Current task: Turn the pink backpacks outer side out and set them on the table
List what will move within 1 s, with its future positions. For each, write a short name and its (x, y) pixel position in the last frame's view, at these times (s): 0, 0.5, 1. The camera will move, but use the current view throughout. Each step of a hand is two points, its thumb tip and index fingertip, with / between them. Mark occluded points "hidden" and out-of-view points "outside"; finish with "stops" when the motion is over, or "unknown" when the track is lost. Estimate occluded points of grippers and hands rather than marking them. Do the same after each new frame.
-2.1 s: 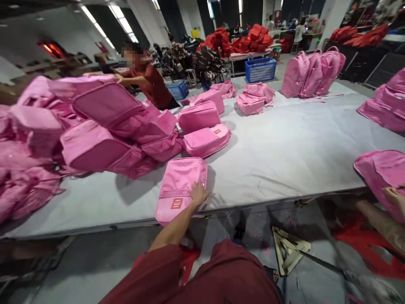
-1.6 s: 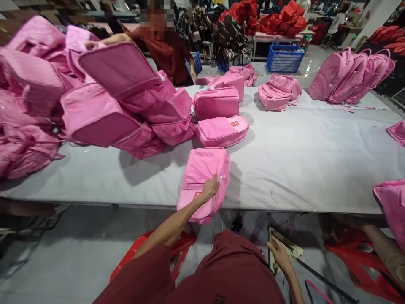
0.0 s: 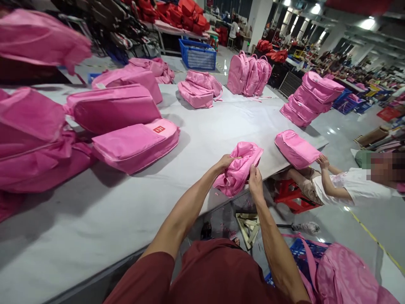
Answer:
pink backpack with red logo: (239, 168) (237, 163) (256, 175)
left hand: (245, 159)/(239, 162) (226, 146)/(219, 147) (245, 163)/(238, 167)
right hand: (252, 166)/(248, 174) (273, 179)/(273, 188) (268, 212)/(269, 210)

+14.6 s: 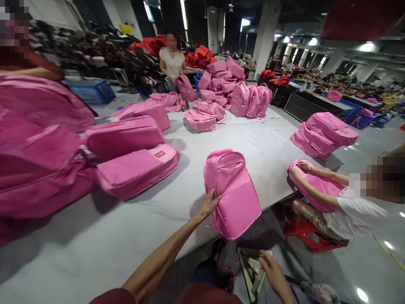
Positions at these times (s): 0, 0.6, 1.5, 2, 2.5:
pink backpack: (232, 193) (216, 209) (213, 224) (201, 225) (242, 264)
left hand: (219, 198)/(218, 192) (190, 221)/(191, 210) (183, 272)/(192, 276) (205, 241)/(215, 222) outside/(235, 300)
right hand: (260, 253)/(258, 249) (226, 193)/(236, 186) (228, 187)/(239, 186) (202, 210)/(206, 191) (275, 289)/(274, 278)

